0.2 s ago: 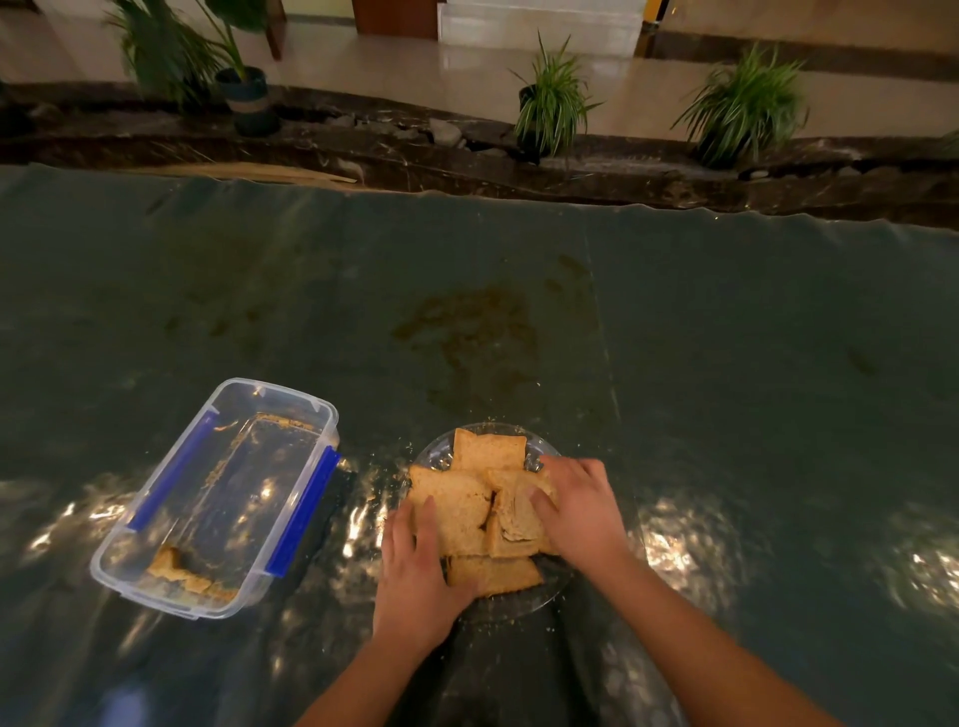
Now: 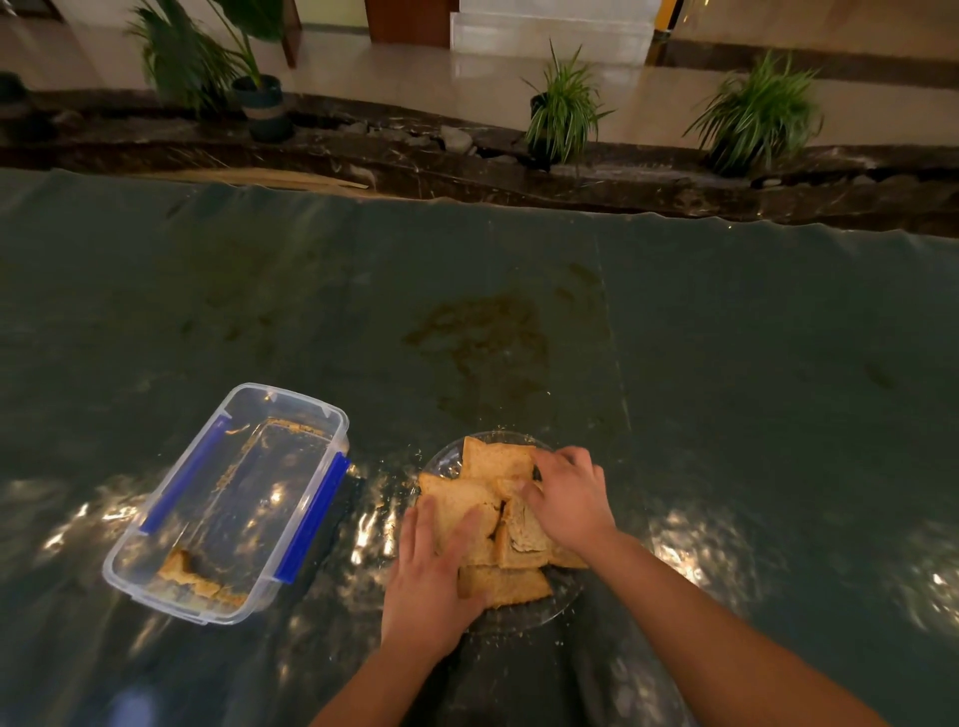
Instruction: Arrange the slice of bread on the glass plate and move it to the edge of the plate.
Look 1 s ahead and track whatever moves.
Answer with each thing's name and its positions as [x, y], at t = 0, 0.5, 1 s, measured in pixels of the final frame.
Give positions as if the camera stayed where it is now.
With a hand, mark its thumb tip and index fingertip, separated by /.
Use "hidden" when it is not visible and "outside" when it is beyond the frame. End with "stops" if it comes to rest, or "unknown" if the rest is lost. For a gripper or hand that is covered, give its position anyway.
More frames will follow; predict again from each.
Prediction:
left hand: [492, 589]/[471, 502] [492, 593]/[476, 508] [454, 556]/[422, 498]
right hand: [520, 476]/[530, 457] [524, 483]/[530, 455] [578, 553]/[577, 533]

